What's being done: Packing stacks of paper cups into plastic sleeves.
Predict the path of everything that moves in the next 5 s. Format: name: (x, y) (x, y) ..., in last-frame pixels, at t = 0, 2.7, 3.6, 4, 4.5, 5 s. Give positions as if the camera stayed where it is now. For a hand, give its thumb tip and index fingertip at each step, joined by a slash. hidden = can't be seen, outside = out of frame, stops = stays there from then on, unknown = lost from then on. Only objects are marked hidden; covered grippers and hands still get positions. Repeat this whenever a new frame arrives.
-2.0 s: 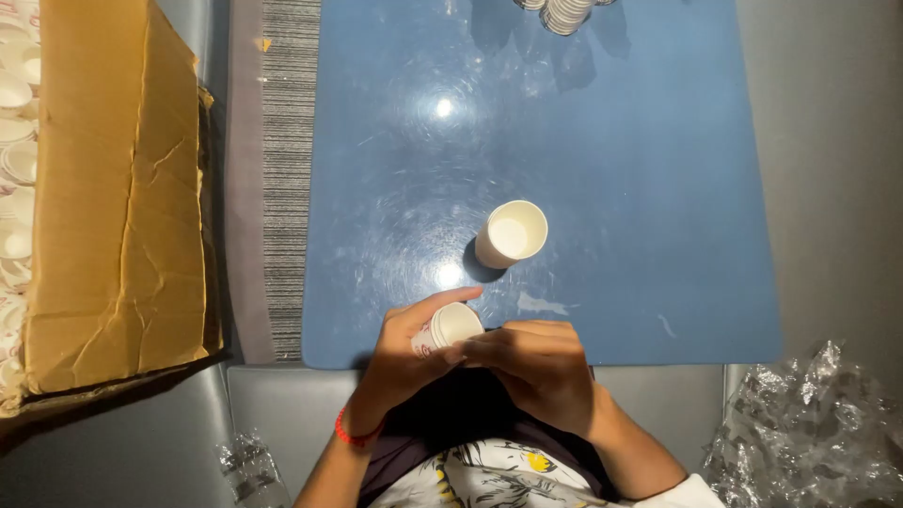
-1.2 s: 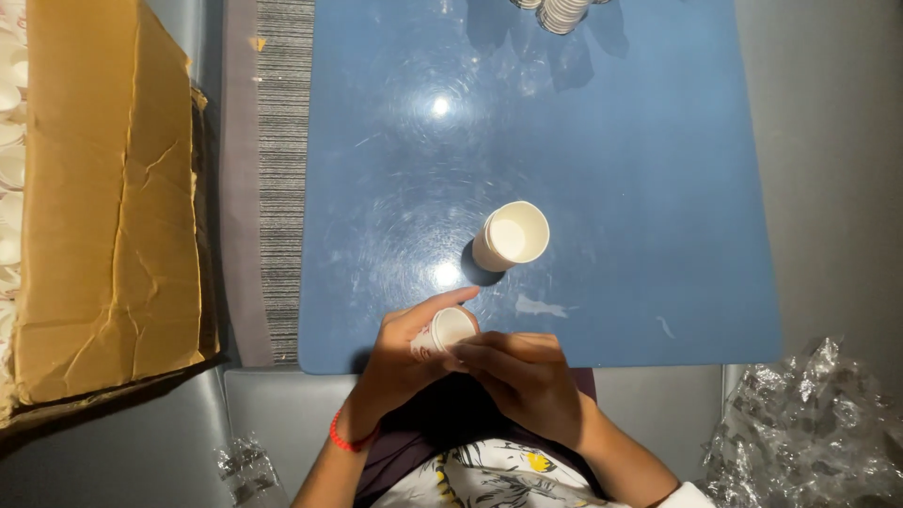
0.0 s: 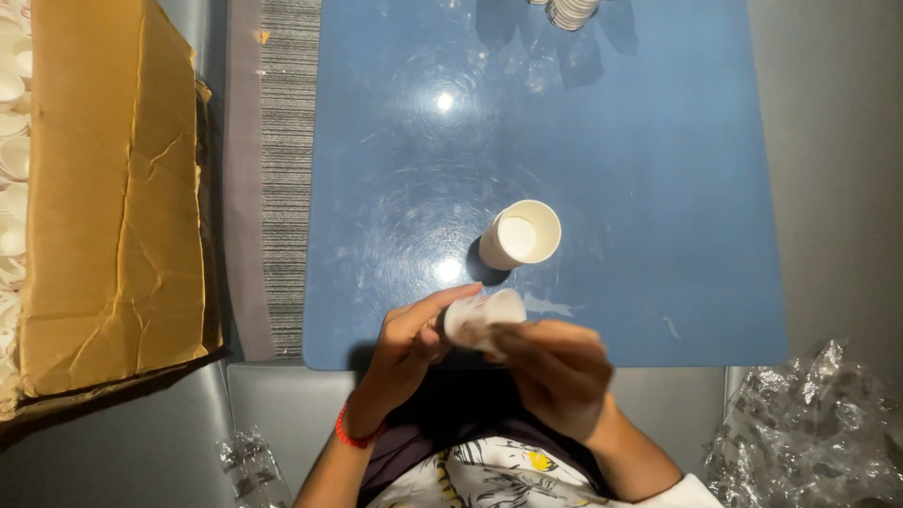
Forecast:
bunch of printed paper cups: hidden outside (413, 309) (409, 308) (404, 303) (396, 304)
printed paper cup: hidden hidden (472, 318) (478, 322) (529, 223) hidden
printed paper cup: hidden hidden (443, 314) (438, 322) (443, 315) (506, 308)
printed paper cup: hidden hidden (406, 279) (396, 280) (386, 278) (386, 278)
left hand: (433, 328)/(472, 287) (16, 313)/outside (432, 313)/(412, 263) (431, 315)/(411, 263) (418, 311)/(398, 262) (412, 310)/(401, 268)
right hand: (518, 355)/(506, 332) (563, 295)/(560, 286) (475, 348)/(470, 339) (491, 347)/(485, 340) (555, 252)/(536, 240) (530, 342)/(520, 330)

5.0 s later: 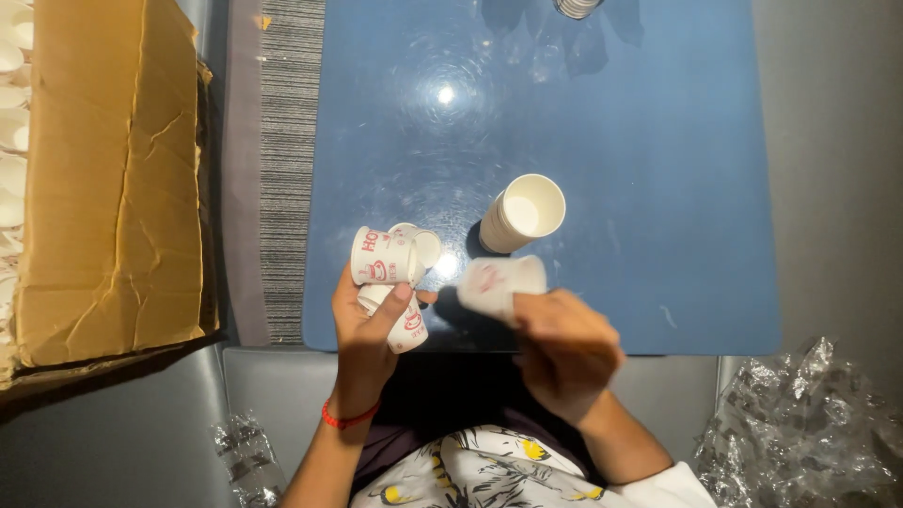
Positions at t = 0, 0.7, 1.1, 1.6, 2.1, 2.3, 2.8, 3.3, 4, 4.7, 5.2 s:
tall stack of paper cups: (522, 213) (522, 213) (522, 213) (522, 213) (522, 213) (522, 213) (522, 213) (522, 213) (522, 213) (522, 213) (514, 238)
bunch of printed paper cups: (392, 282) (406, 331) (394, 310) (427, 334) (425, 340) (424, 325) (415, 317) (409, 307) (427, 333) hidden hidden
printed paper cup: (502, 288) (536, 204) hidden hidden hidden hidden hidden hidden hidden hidden hidden
printed paper cup: (419, 246) (458, 310) (571, 253) (536, 209) hidden hidden hidden hidden hidden hidden hidden
printed paper cup: (382, 257) (398, 319) (384, 280) (445, 303) (471, 303) (575, 268) (563, 185) (525, 211) (530, 205) hidden hidden
left hand: (408, 288)/(398, 247) (397, 354)/(423, 299) (398, 319)/(427, 270) (441, 335)/(455, 295) (449, 345)/(466, 290) (439, 317)/(459, 281) (415, 289)/(431, 272) (394, 274)/(419, 256) (422, 323)/(447, 290) (9, 284)/(12, 297) (490, 305)/(461, 234)
right hand: (525, 320)/(515, 307) (484, 311)/(473, 275) (578, 278)/(603, 250) (508, 305)/(486, 276) (499, 327)/(502, 319) (578, 297)/(579, 297) (580, 221)/(568, 209) (535, 248)/(526, 231) (462, 347)/(453, 332) (476, 245)/(557, 182) (510, 228)/(537, 192)

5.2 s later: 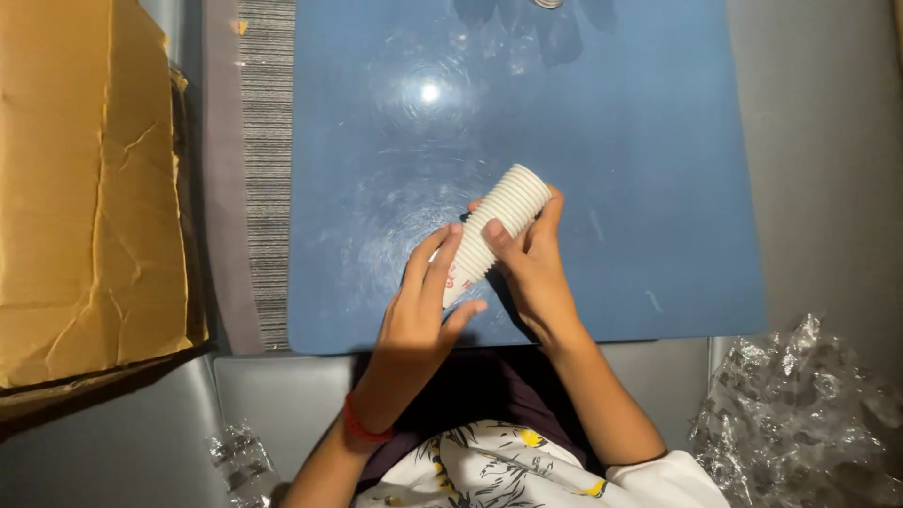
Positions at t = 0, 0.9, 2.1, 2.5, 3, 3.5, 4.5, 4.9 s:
tall stack of paper cups: (490, 231) (418, 242) (488, 256) (490, 257) (493, 260) (493, 261) (485, 253) (485, 254)
left hand: (477, 299)/(445, 229) (368, 228)/(405, 183) (474, 263)/(478, 179) (473, 265)/(480, 176) (477, 265)/(488, 177) (477, 268)/(488, 179) (469, 257)/(473, 172) (470, 260)/(474, 173)
right hand: (494, 220)/(521, 182) (458, 316)/(463, 292) (506, 257)/(518, 175) (500, 268)/(526, 179) (499, 263)/(546, 173) (502, 258)/(565, 160) (503, 278)/(518, 156) (498, 287)/(519, 157)

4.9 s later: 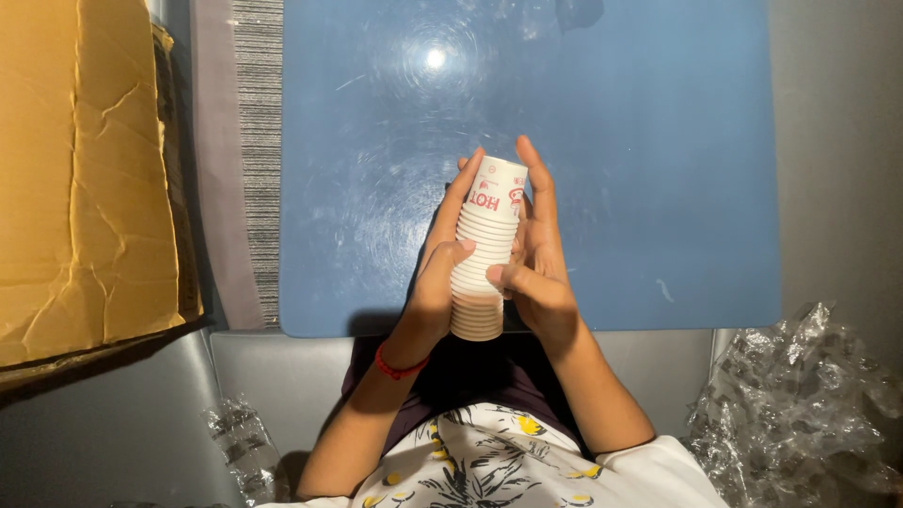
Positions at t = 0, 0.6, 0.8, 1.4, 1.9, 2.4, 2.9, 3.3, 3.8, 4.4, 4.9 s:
tall stack of paper cups: (484, 248) (483, 249) (483, 249) (474, 240) (469, 234) (469, 232) (467, 233) (467, 232) (462, 230) (443, 215) (441, 209)
left hand: (468, 251)/(475, 157) (467, 249)/(476, 158) (467, 249)/(476, 157) (460, 245)/(450, 150) (459, 264)/(440, 143) (458, 260)/(439, 143) (457, 260)/(439, 145) (457, 257)/(441, 147) (455, 253)/(446, 154) (446, 243)/(399, 143) (447, 255)/(413, 156)
right hand: (497, 281)/(524, 140) (493, 283)/(525, 140) (492, 284)/(525, 140) (486, 274)/(512, 153) (488, 261)/(503, 160) (492, 265)/(498, 159) (493, 276)/(496, 160) (485, 287)/(494, 161) (478, 290)/(490, 161) (475, 270)/(472, 174) (477, 258)/(474, 169)

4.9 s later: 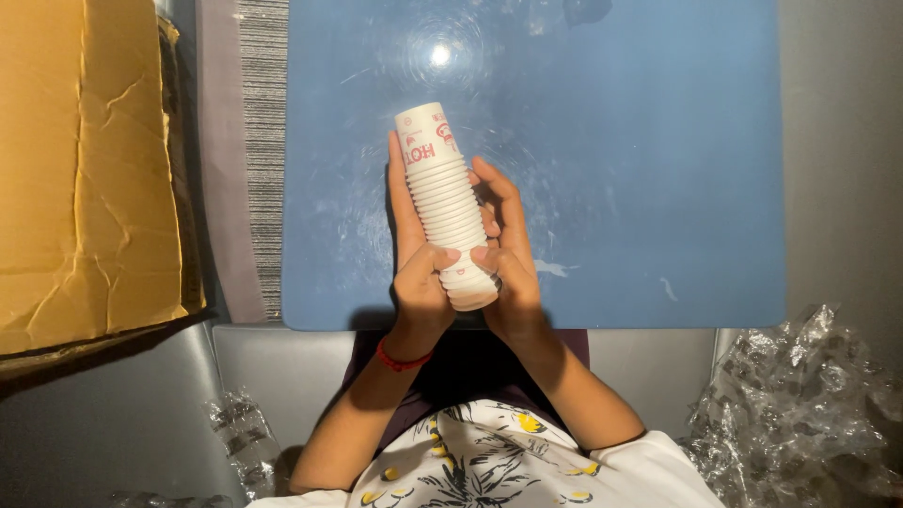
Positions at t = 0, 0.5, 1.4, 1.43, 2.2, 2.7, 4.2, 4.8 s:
tall stack of paper cups: (446, 207) (445, 208) (439, 206) (439, 206) (416, 198) (422, 201) (500, 167) (500, 167)
short stack of paper cups: hidden hidden hidden hidden hidden hidden (574, 267) (225, 321)
left hand: (452, 254)/(418, 153) (450, 256)/(409, 147) (442, 251)/(397, 142) (442, 251)/(395, 142) (422, 237)/(376, 142) (459, 223)/(373, 146) (509, 191)/(512, 96) (230, 320)/(202, 290)
right hand: (481, 256)/(479, 167) (483, 267)/(475, 166) (485, 289)/(475, 163) (486, 290)/(475, 163) (471, 279)/(490, 263) (482, 268)/(491, 269) (589, 261)/(608, 252) (488, 333)/(484, 323)

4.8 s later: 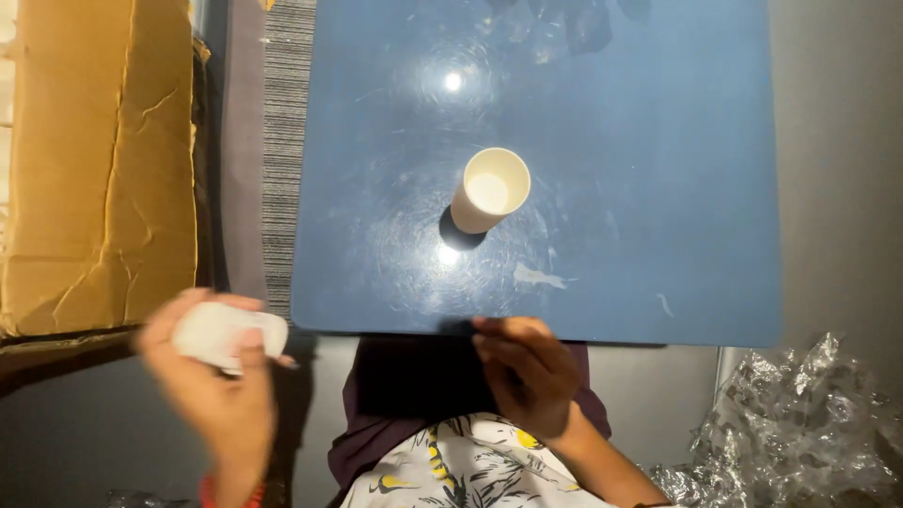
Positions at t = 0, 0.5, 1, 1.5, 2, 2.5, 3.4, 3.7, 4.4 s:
short stack of paper cups: (229, 336) (146, 290) (40, 232) (347, 177) (370, 169) stops
clear plastic sleeve: hidden hidden hidden hidden hidden hidden (619, 269) (671, 164) (671, 164)
clear plastic sleeve: hidden hidden hidden hidden hidden hidden outside (825, 246) (560, 289)
right hand: (485, 347)/(481, 337) (626, 323)/(627, 318) (651, 399)/(653, 387) (657, 407)/(666, 396) (641, 495)/(645, 476) (750, 469)/(752, 459) (891, 323)/(878, 330) (816, 313)/(809, 318) (607, 295)/(641, 237)

